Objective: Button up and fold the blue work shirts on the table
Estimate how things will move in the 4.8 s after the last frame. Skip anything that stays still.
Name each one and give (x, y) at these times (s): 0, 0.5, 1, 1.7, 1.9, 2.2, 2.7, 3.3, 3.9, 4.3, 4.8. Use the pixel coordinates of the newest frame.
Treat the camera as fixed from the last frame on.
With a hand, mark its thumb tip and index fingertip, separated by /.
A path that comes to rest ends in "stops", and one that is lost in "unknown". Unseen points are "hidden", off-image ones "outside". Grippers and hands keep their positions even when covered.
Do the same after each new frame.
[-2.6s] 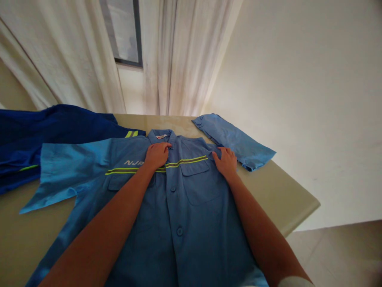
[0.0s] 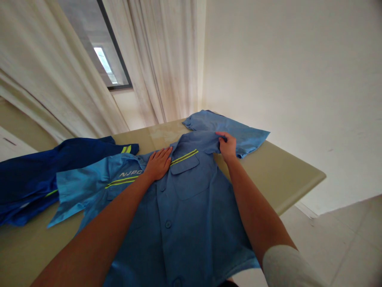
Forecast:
light blue work shirt: (167, 203) (167, 204) (167, 206) (167, 205) (165, 204) (167, 205) (162, 217) (155, 220) (161, 219) stops
left hand: (170, 159)/(172, 148) (185, 156)/(185, 149) (175, 149)/(179, 156) (178, 144)/(178, 145) (184, 142)/(183, 139) (179, 143)/(180, 143) (83, 190)/(59, 191) (81, 190)/(63, 174) (115, 208)/(128, 191) (89, 204)/(99, 186) (91, 205)/(103, 182)
right hand: (219, 138)/(216, 133) (218, 144)/(218, 131) (187, 165)/(185, 161) (185, 160)/(182, 151) (185, 161)/(182, 153) (183, 162)/(181, 153) (181, 163)/(181, 153) (182, 160)/(182, 151) (127, 165)/(130, 155) (130, 160)/(131, 159) (128, 164)/(128, 163)

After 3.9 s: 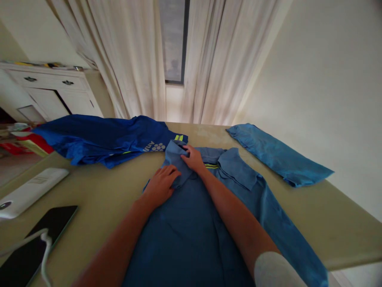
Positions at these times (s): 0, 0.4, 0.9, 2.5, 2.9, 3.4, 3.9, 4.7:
light blue work shirt: (203, 211) (201, 211) (200, 212) (204, 208) (201, 204) (202, 240) (211, 188) (197, 220)
left hand: (170, 184)/(182, 175) (153, 173)/(160, 161) (153, 174)/(163, 159) (156, 198)/(157, 185) outside unknown
right hand: (181, 152)/(183, 145) (185, 149)/(184, 148) (182, 151)/(181, 151) (266, 213)/(267, 199) outside/(316, 281) outside (317, 179)/(287, 180) (305, 243)/(296, 229)

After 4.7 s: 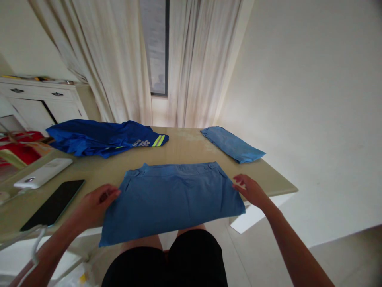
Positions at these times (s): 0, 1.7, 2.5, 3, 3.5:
light blue work shirt: (176, 198) (261, 177) (235, 145) stops
right hand: (233, 187)/(231, 183) (243, 123)/(242, 126) (207, 159)/(207, 154) (206, 157)/(207, 153) (203, 168)/(203, 161)

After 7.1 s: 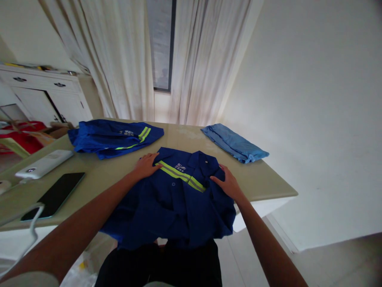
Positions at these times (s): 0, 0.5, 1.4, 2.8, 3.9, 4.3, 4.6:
dark blue work shirt: (176, 199) (176, 184) (180, 187) (176, 177) (177, 186) (177, 180) (178, 179)
left hand: (161, 163)/(159, 156) (120, 146)/(115, 144) (166, 152)/(163, 145) (162, 154)/(162, 155) (124, 236)/(126, 209) (159, 188)/(160, 187) (180, 159)/(179, 160)
right hand: (214, 177)/(218, 166) (221, 136)/(218, 132) (236, 146)/(237, 146) (215, 201)/(212, 196) (236, 221)/(233, 205) (238, 230)/(234, 214) (210, 190)/(207, 184)

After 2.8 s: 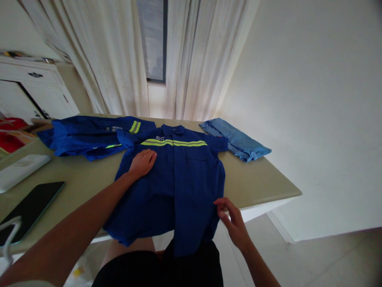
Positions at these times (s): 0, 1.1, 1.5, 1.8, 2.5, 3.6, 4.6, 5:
dark blue work shirt: (173, 182) (174, 193) (174, 184) (176, 182) (176, 180) (174, 179) stops
left hand: (157, 155)/(157, 156) (114, 256)/(115, 224) (153, 198)/(155, 195) (177, 160)/(177, 161) (173, 160)/(177, 157) (175, 157)/(177, 151) (173, 154)/(175, 155) (174, 154)/(179, 153)
right hand: (218, 211)/(214, 203) (241, 230)/(237, 212) (242, 239)/(238, 222) (212, 198)/(208, 190) (180, 159)/(178, 154) (175, 154)/(175, 152) (177, 156)/(176, 157) (178, 156)/(180, 156)

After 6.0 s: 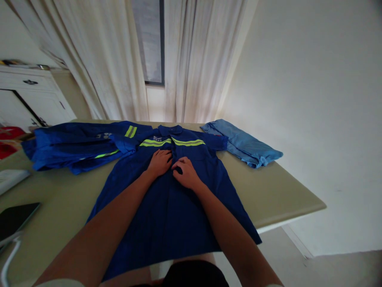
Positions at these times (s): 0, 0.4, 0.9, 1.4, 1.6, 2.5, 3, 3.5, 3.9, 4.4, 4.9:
left hand: (171, 159)/(174, 158) (174, 168)/(174, 170) (172, 166)/(173, 169) (173, 169)/(177, 169) (178, 176)/(176, 176) (176, 184)/(174, 187) (176, 179)/(171, 183) (178, 178)/(174, 181) (179, 173)/(177, 176) (183, 195)/(192, 174) (170, 171)/(169, 161)
right hand: (174, 173)/(173, 170) (173, 176)/(176, 174) (173, 170)/(174, 172) (174, 170)/(178, 172) (180, 171)/(178, 169) (178, 183)/(176, 175) (172, 195)/(176, 188) (175, 193)/(174, 195) (175, 190)/(176, 190) (188, 169)/(190, 166) (206, 161)/(202, 157)

